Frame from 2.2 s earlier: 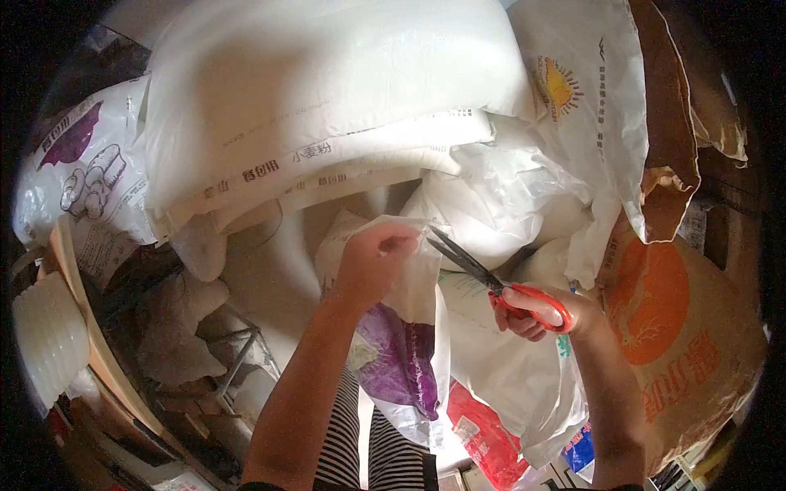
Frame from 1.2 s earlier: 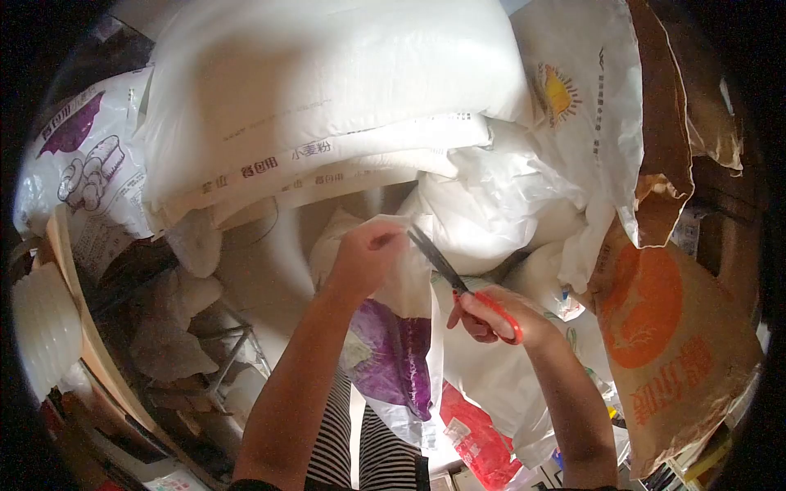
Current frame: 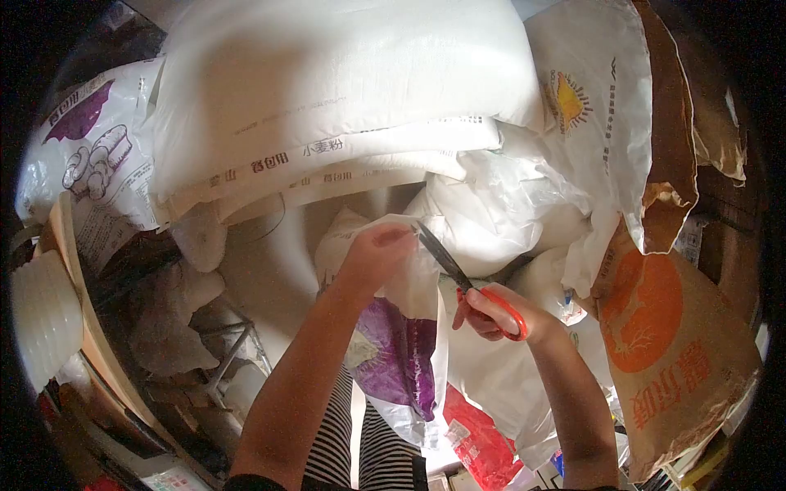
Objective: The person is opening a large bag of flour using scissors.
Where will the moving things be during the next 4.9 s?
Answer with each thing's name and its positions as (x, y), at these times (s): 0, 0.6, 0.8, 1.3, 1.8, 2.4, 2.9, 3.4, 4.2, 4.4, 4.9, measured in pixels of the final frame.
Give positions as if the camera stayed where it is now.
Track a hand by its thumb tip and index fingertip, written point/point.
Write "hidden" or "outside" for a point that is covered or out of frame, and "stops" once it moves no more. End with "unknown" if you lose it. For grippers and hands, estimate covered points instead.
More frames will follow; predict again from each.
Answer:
red-handled scissors: (469, 288) (468, 299) (478, 316) (482, 306) (481, 293) (455, 369) (387, 325) (378, 324) (377, 312) (386, 310) (387, 342)
white and purple flour bag: (393, 331) (392, 332) (393, 332) (393, 334) (393, 334) (392, 321) (413, 314) (407, 311) (415, 319) stops
left hand: (414, 238)/(415, 239) (408, 238)/(413, 240) (407, 237)/(411, 241) (407, 237)/(411, 237) (406, 233)/(412, 238) (439, 233)/(433, 219) (405, 222)/(391, 224) (395, 224)/(383, 231) (394, 228)/(387, 234) (392, 231)/(385, 241) (383, 227)/(378, 237)
right hand: (468, 288)/(465, 330) (481, 293)/(458, 344) (491, 307)/(473, 361) (490, 301)/(483, 352) (484, 298)/(488, 337) (497, 366)/(449, 426) (414, 334)/(353, 368) (408, 330)/(337, 355) (388, 319)/(337, 340) (392, 317)/(349, 328) (406, 348)/(353, 380)

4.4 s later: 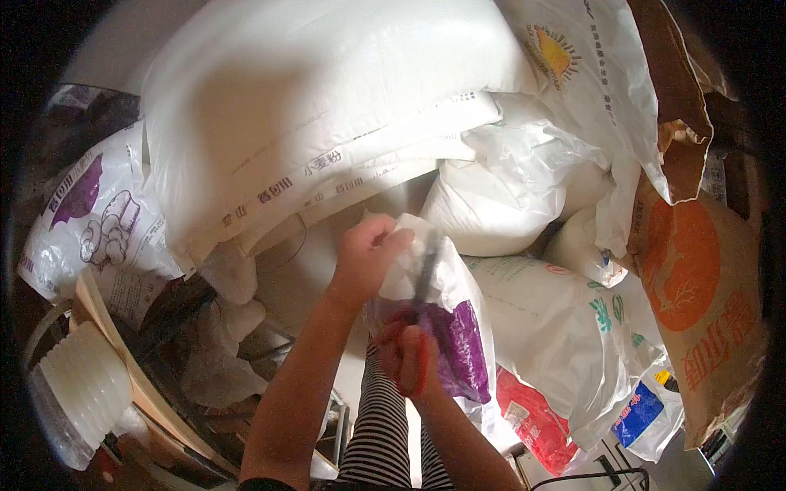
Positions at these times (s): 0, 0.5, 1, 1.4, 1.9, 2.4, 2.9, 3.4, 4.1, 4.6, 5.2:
red-handled scissors: (414, 314) (418, 347) (413, 351) (409, 345) (454, 322) (458, 330) (433, 316) (423, 302) (481, 262) (497, 207) (527, 244)
white and purple flour bag: (445, 319) (438, 321) (434, 321) (433, 322) (416, 322) (406, 320) (409, 305) (412, 294) (410, 302) (443, 318) (437, 329)
left hand: (404, 234)/(400, 245) (394, 233)/(391, 243) (393, 235)/(390, 241) (397, 231)/(395, 238) (395, 239)/(394, 239) (447, 223)/(447, 213) (452, 215)/(449, 203) (447, 206)/(440, 204) (444, 208)/(435, 209) (427, 243)/(420, 225) (352, 221)/(369, 218)
right hand: (420, 322)/(381, 339) (439, 350)/(391, 390) (438, 353)/(388, 394) (430, 349)/(380, 378) (466, 331)/(418, 356) (476, 336)/(430, 370) (453, 325)/(401, 355) (439, 310)/(392, 327) (489, 270)/(441, 286) (449, 232)/(472, 237) (475, 255)/(502, 267)

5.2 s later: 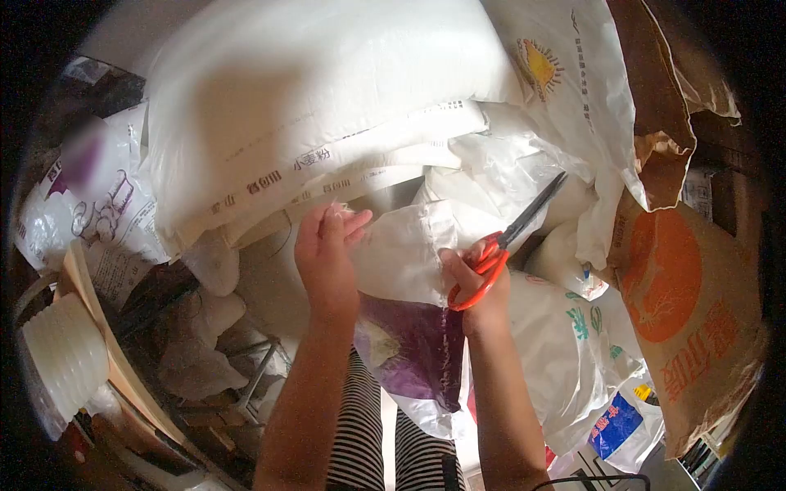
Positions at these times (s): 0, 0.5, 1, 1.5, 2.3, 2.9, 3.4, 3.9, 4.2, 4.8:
red-handled scissors: (501, 243) (497, 251) (547, 307) outside (123, 464) (155, 472) stops
white and purple flour bag: (408, 317) (431, 338) (451, 364) outside outside (448, 373) (458, 378) (489, 396) (487, 391) (516, 380)
left hand: (333, 210)/(349, 209) (430, 264)/(423, 259) (409, 336)/(387, 298) outside (133, 450)/(133, 445) (452, 381)/(441, 366) (414, 373)/(413, 368) (450, 405)/(444, 398) (461, 383)/(433, 378) (444, 365)/(428, 371)
right hand: (449, 250)/(475, 264) (450, 259)/(468, 271) (486, 311)/(495, 322) outside outside (449, 383)/(445, 370) (437, 386)/(441, 375) (468, 398)/(469, 398) (463, 405)/(466, 401) (441, 406)/(445, 402)

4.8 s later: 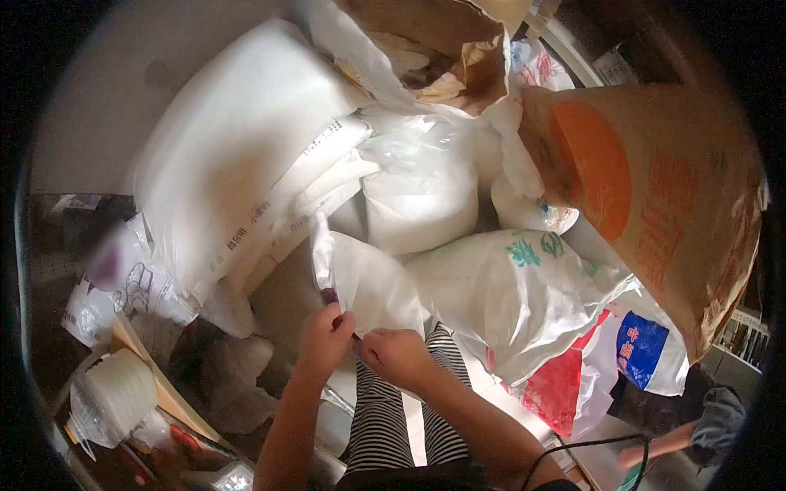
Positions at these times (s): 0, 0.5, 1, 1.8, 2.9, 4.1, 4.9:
white and purple flour bag: (366, 301) (371, 299) (369, 308) (371, 307) (348, 299) (336, 331) (325, 320)
left hand: (350, 315)/(343, 323) (341, 312)/(328, 322) (316, 310)/(309, 320) (299, 282)/(288, 294) (272, 309)/(272, 329) (292, 348)/(293, 348) (253, 363)/(249, 361)
right hand: (363, 350)/(371, 348) (348, 335)/(358, 331) (351, 357)/(354, 350) (354, 365)/(356, 359) (304, 342)/(312, 337) (377, 285)/(381, 291) (433, 272)/(419, 256)

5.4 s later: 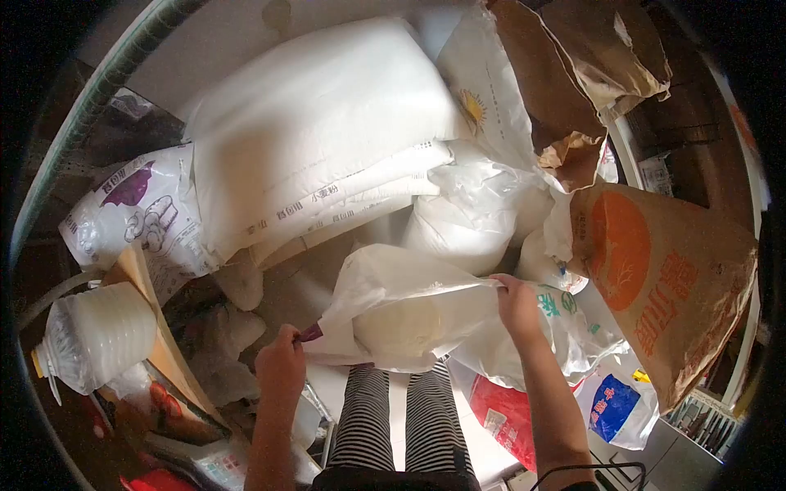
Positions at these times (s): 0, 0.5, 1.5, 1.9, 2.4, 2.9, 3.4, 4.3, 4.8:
white and purple flour bag: (399, 313) (401, 329) (375, 319) (389, 317) (405, 321) (401, 314) (389, 311) (362, 315) (365, 318)
left hand: (298, 345)/(293, 338) (356, 272)/(349, 269) (328, 257)/(323, 255) (329, 260)/(325, 256) (349, 272)/(337, 253) (332, 258)/(328, 258) (332, 276)/(339, 271) (356, 293)/(352, 280) (350, 325)/(346, 307)
right hand: (498, 288)/(496, 276) (389, 271)/(392, 263) (360, 252)/(356, 248) (457, 163)/(447, 169) (426, 269)/(421, 261) (361, 243)/(355, 245) (455, 256)/(432, 254) (392, 272)/(387, 265) (369, 310)/(367, 307)

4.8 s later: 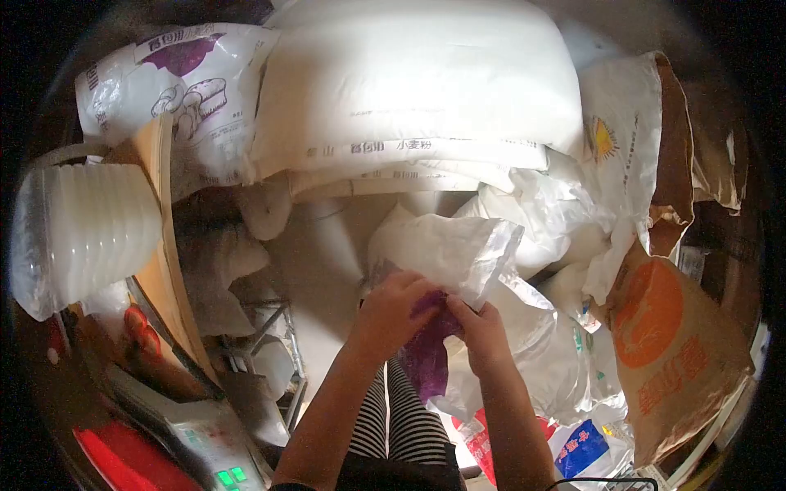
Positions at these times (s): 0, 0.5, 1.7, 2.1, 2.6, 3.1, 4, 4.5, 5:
white and purple flour bag: (457, 307) (437, 322) (441, 347) (460, 339) (465, 338) (476, 331) (467, 329) (476, 334) (466, 330)
left hand: (432, 308)/(436, 286) (367, 286)/(363, 279) (439, 404)/(431, 391) (428, 399)/(423, 392) (430, 401)/(429, 398) (426, 416)/(411, 397) (411, 405)/(410, 394) (413, 408)/(415, 396) (410, 407)/(410, 392)
right hand: (458, 298)/(450, 291) (455, 304)/(446, 301) (452, 389)/(452, 379) (458, 379)/(452, 376) (455, 384)/(450, 383) (440, 414)/(429, 402) (473, 393)/(475, 390) (458, 426)/(460, 415) (487, 412)/(498, 402)

